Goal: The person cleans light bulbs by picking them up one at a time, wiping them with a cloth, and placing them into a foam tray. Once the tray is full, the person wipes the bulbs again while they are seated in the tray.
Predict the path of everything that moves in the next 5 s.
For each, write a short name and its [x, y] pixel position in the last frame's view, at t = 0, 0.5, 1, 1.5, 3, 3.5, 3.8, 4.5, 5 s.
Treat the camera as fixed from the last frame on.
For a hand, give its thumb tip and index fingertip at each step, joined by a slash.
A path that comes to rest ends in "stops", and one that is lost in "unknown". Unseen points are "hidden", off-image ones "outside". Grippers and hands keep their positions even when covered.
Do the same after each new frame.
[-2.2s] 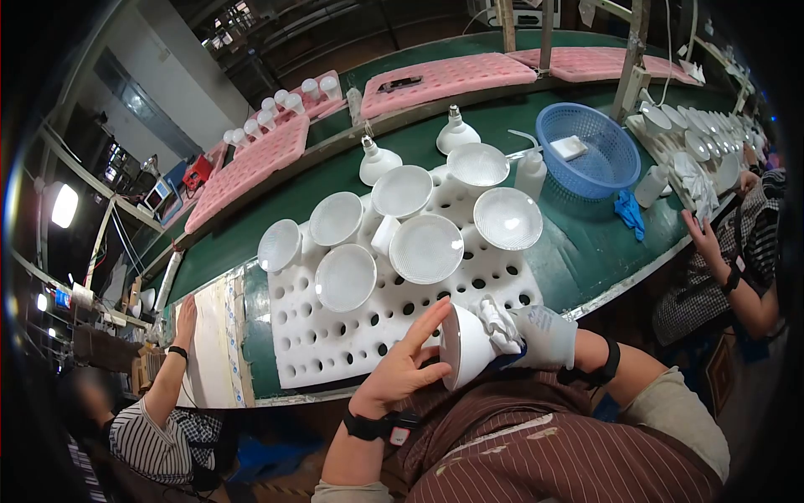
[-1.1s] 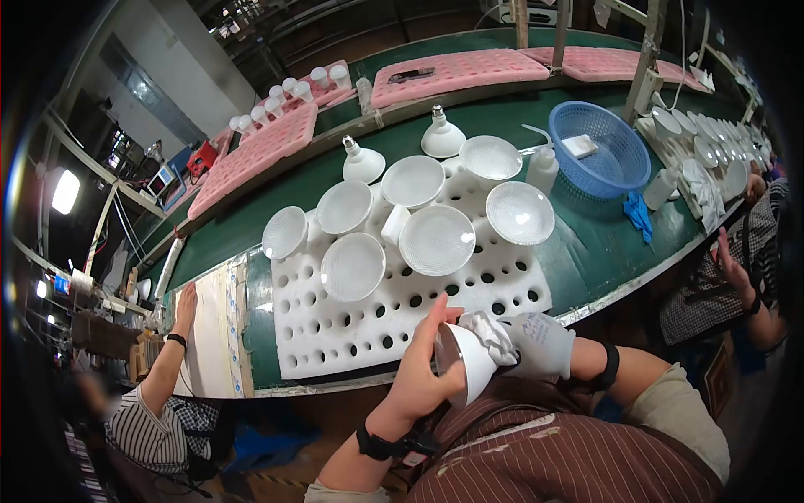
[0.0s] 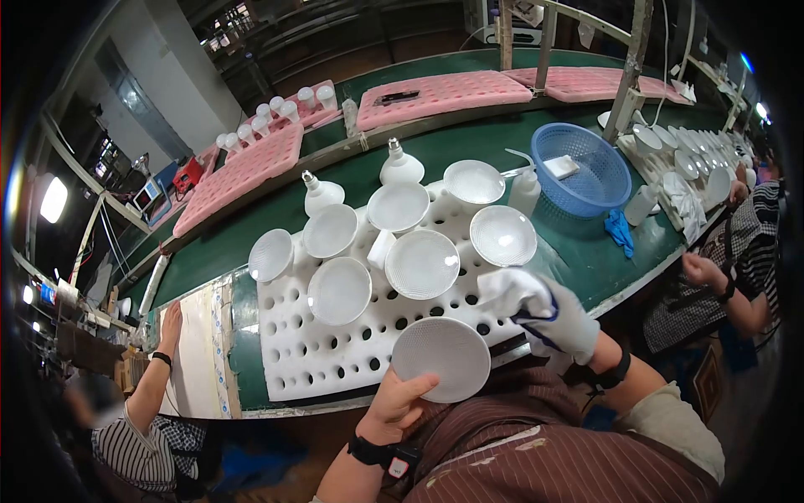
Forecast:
white reflector light bulb: [441, 360] [491, 375] [482, 363] hidden [395, 346] [415, 350] [418, 353] [438, 339] [452, 330]
white wiping cloth: [513, 294] [460, 312] [474, 295] [490, 320] [584, 250] stops
white sponge block: [381, 249] [381, 249] [381, 249] [381, 249] hidden [482, 323] [482, 312] hidden hidden
left hand: [437, 378]/[441, 340] [489, 399]/[479, 337] [457, 373]/[455, 323] [447, 353]/[437, 317] [410, 370]/[357, 324] [432, 380]/[381, 323] [431, 389]/[383, 321] [452, 376]/[409, 308] [459, 381]/[428, 305]
right hand: [515, 318]/[514, 278] [473, 311]/[465, 298] [484, 313]/[466, 292] [509, 315]/[507, 288] [409, 279]/[375, 237] [492, 372]/[487, 329] [489, 335]/[481, 300] [486, 360]/[466, 331] [505, 328]/[490, 309]

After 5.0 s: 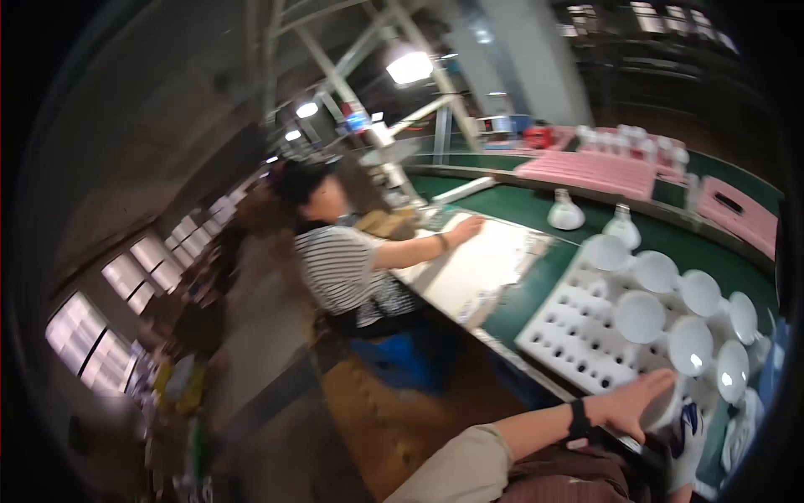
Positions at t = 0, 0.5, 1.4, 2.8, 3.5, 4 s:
white reflector light bulb: [666, 401] [657, 405] [667, 380] [608, 388] [651, 408] [659, 429]
white wiping cloth: hidden hidden hidden hidden [731, 436] [663, 459]
white sponge block: hidden [688, 411] [675, 398] hidden [723, 336] [723, 336]
left hand: [633, 440]/[671, 372] [636, 434]/[672, 371] [654, 376]/[663, 380] [591, 357]/[625, 373] [639, 408]/[649, 375] [639, 446]/[669, 383]
right hand: [676, 437]/[684, 415] [666, 447]/[684, 414] [653, 446]/[670, 412] [710, 319]/[718, 315] unknown

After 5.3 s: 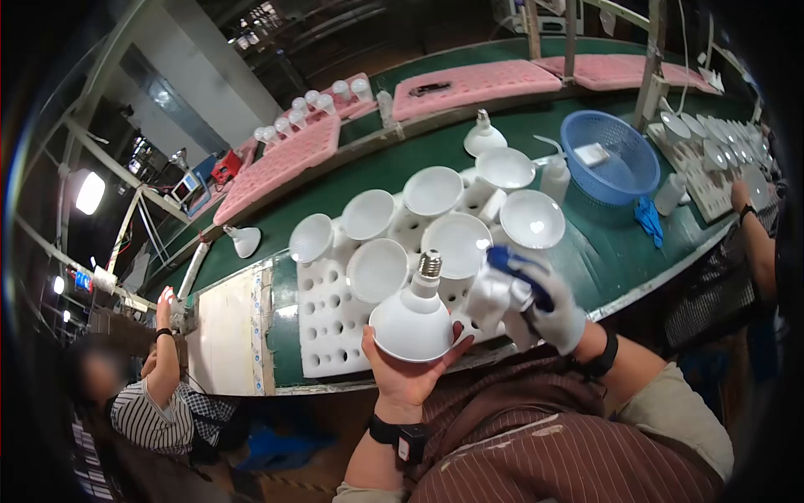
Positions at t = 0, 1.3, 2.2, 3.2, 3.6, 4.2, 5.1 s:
white reflector light bulb: [415, 317] hidden [483, 311] [525, 323] [353, 280] [276, 199] [277, 222]
white wiping cloth: [501, 299] [506, 333] [556, 307] [541, 293] [590, 269] [602, 292] [603, 292]
left hand: [368, 326]/[424, 300] [517, 362]/[522, 338] [438, 333]/[441, 314] [516, 383]/[534, 369] [359, 330]/[348, 317] [263, 199]/[261, 201] [310, 247]/[322, 247]
right hand: [507, 300]/[494, 262] [517, 336]/[503, 287] [546, 300]/[534, 291] [552, 280]/[540, 263] [603, 256]/[600, 236] [604, 278]/[606, 266] [608, 280]/[610, 265]

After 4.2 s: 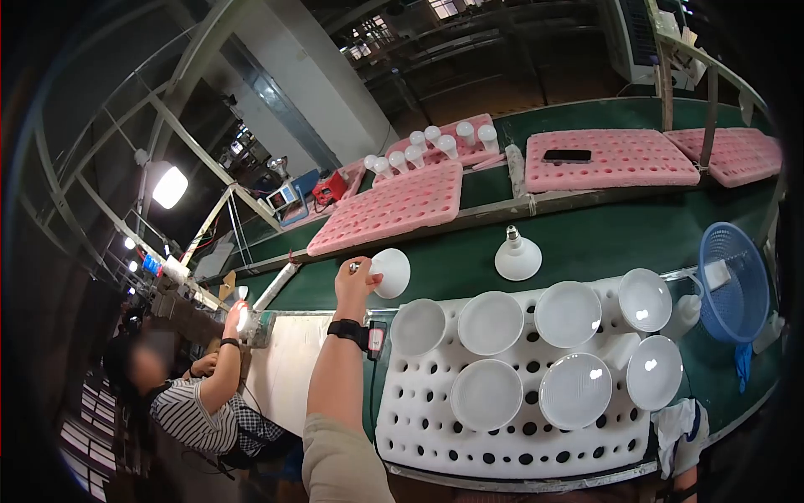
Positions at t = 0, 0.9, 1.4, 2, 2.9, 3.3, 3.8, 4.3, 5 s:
white reflector light bulb: [386, 273] [384, 302] stops
white reflector light bulb: [418, 328] [423, 329] [407, 429] outside [598, 474] [578, 475] [570, 473] [576, 460] [576, 460]
white wiping cloth: [678, 430] [679, 427] [692, 418] [663, 416] [697, 389] stops
left hand: [368, 259]/[366, 258] [413, 329]/[426, 326] [378, 405]/[402, 381] [556, 479]/[575, 459] [564, 463]/[577, 433] [553, 485]/[561, 421] [544, 477]/[555, 422] stops
right hand: [686, 419]/[692, 404] [687, 419]/[695, 403] [711, 422]/[715, 396] [663, 438]/[688, 393] [597, 481]/[599, 450] [588, 474]/[589, 441] [581, 475]/[579, 447] [585, 465]/[583, 446] [588, 470]/[583, 448]

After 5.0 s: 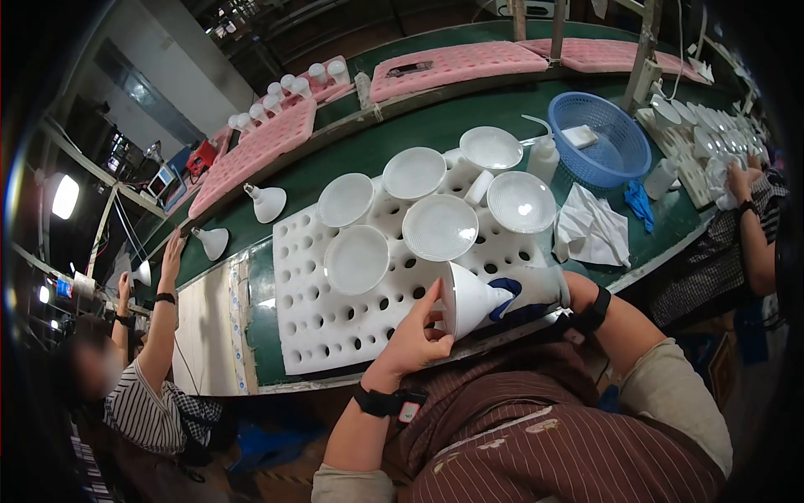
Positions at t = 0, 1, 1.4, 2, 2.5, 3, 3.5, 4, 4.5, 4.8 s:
white reflector light bulb: [470, 299] [466, 304] [470, 322] [485, 340] [478, 327] [473, 316] [472, 308] [469, 318] [472, 306] [478, 293]
left hand: [449, 336]/[437, 281] [448, 326]/[438, 281] [454, 360]/[442, 289] [473, 377]/[461, 285] [465, 365]/[457, 282] [461, 350]/[446, 274] [468, 313]/[449, 273] [463, 325]/[444, 277] [458, 339]/[442, 283] [458, 333]/[445, 280]
right hand: [497, 319]/[484, 302] [494, 325]/[481, 305] [496, 342]/[477, 309] [505, 355]/[485, 318] [497, 357]/[483, 327] [489, 342]/[476, 310] [487, 329]/[477, 300] [485, 334]/[475, 307] [492, 333]/[481, 306] [493, 323]/[481, 300]

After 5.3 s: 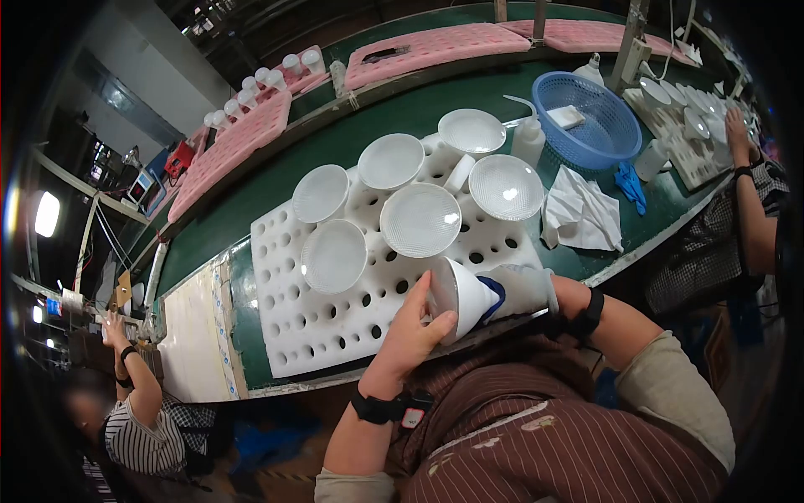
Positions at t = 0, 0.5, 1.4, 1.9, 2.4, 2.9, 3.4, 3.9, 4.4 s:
white reflector light bulb: [461, 299] [461, 304] [459, 327] [454, 310] [472, 301] hidden hidden hidden [436, 320]
white wiping cloth: [582, 211] [582, 211] [582, 211] [582, 211] [570, 222] [490, 337] [476, 362] [497, 295] [585, 168]
left hand: [451, 316]/[427, 277] [445, 343]/[428, 277] [471, 375]/[422, 273] [489, 343]/[486, 304] [482, 334]/[480, 338] [480, 339]/[489, 332] [478, 374]/[483, 357] [492, 374]/[499, 358] [458, 363]/[463, 336]
right hand: [484, 324]/[469, 298] [482, 329]/[466, 298] [487, 333]/[464, 294] [478, 368]/[460, 346] [582, 235]/[579, 219] [521, 334]/[507, 319] [519, 340]/[486, 317] [532, 341]/[511, 314] [593, 210]/[599, 177]

